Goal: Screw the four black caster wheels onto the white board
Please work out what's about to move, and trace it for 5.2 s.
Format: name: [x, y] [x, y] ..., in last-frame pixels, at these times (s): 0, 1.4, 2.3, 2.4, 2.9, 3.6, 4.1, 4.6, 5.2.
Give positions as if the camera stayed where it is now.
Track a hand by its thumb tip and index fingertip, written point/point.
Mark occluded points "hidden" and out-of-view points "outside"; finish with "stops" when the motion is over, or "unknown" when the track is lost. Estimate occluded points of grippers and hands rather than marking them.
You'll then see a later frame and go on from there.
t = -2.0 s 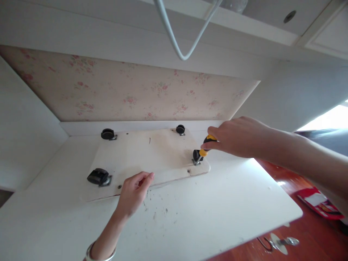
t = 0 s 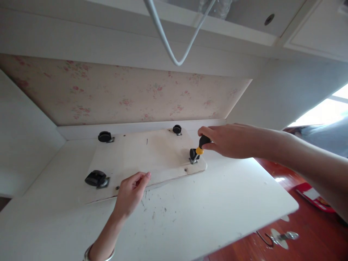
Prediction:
right hand: [201, 144]/[204, 138] [195, 144]/[204, 140] [196, 137]/[203, 144] [197, 135]/[204, 143] [195, 130]/[200, 137] [201, 138]/[208, 140] [205, 148]/[211, 146] [200, 138]/[205, 139] [189, 135]/[196, 141]

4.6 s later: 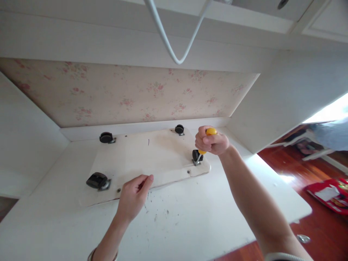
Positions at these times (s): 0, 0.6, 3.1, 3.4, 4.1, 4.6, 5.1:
yellow and black screwdriver: [204, 146] [202, 151] [221, 155] [215, 152] [207, 144] [203, 145] [204, 144]
right hand: [203, 141]/[208, 141] [191, 137]/[199, 143] [223, 138]/[227, 148] [212, 136]/[214, 145] [203, 144]/[208, 140] [206, 143]/[202, 138] [200, 138]/[203, 138]

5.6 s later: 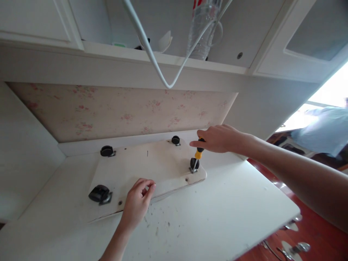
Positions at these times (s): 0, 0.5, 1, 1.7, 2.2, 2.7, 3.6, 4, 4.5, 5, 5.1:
right hand: [195, 144]/[203, 143] [195, 142]/[203, 143] [196, 148]/[199, 148] [197, 144]/[205, 143] [195, 146]/[202, 144] [200, 149]/[200, 145] [203, 152]/[199, 152] [197, 151]/[194, 146] [195, 149]/[196, 144] [198, 153]/[201, 149] [198, 151]/[202, 145]

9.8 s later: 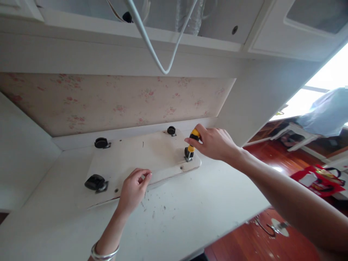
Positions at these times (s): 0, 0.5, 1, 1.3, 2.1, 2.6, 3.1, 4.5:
yellow and black screwdriver: [192, 143] [200, 129] [185, 168] [180, 176] [175, 181] [170, 186] [178, 179] [199, 142]
left hand: [150, 173]/[151, 175] [147, 170]/[147, 170] [143, 165]/[144, 164] [143, 164]/[145, 162] [142, 165]/[145, 163] [146, 165]/[147, 162] [145, 166]/[147, 164] [145, 168]/[147, 170]
right hand: [186, 140]/[196, 137] [202, 126]/[207, 126] [192, 174]/[196, 163] [188, 187]/[191, 174] [184, 195]/[184, 181] [175, 200]/[172, 187] [181, 193]/[181, 181] [198, 138]/[203, 137]

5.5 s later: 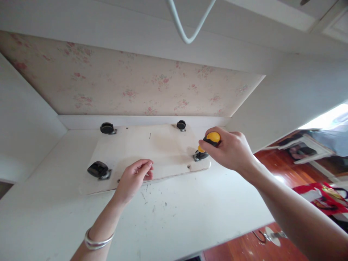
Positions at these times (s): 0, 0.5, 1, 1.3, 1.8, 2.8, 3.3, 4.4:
yellow and black screwdriver: [206, 144] [206, 144] [204, 140] [204, 142] [203, 140] stops
right hand: [202, 141]/[207, 139] [202, 142]/[208, 141] [203, 137]/[205, 125] [204, 131]/[211, 135] [199, 134]/[203, 126] [200, 132]/[205, 128] [200, 135]/[200, 132] [200, 136]/[189, 130]

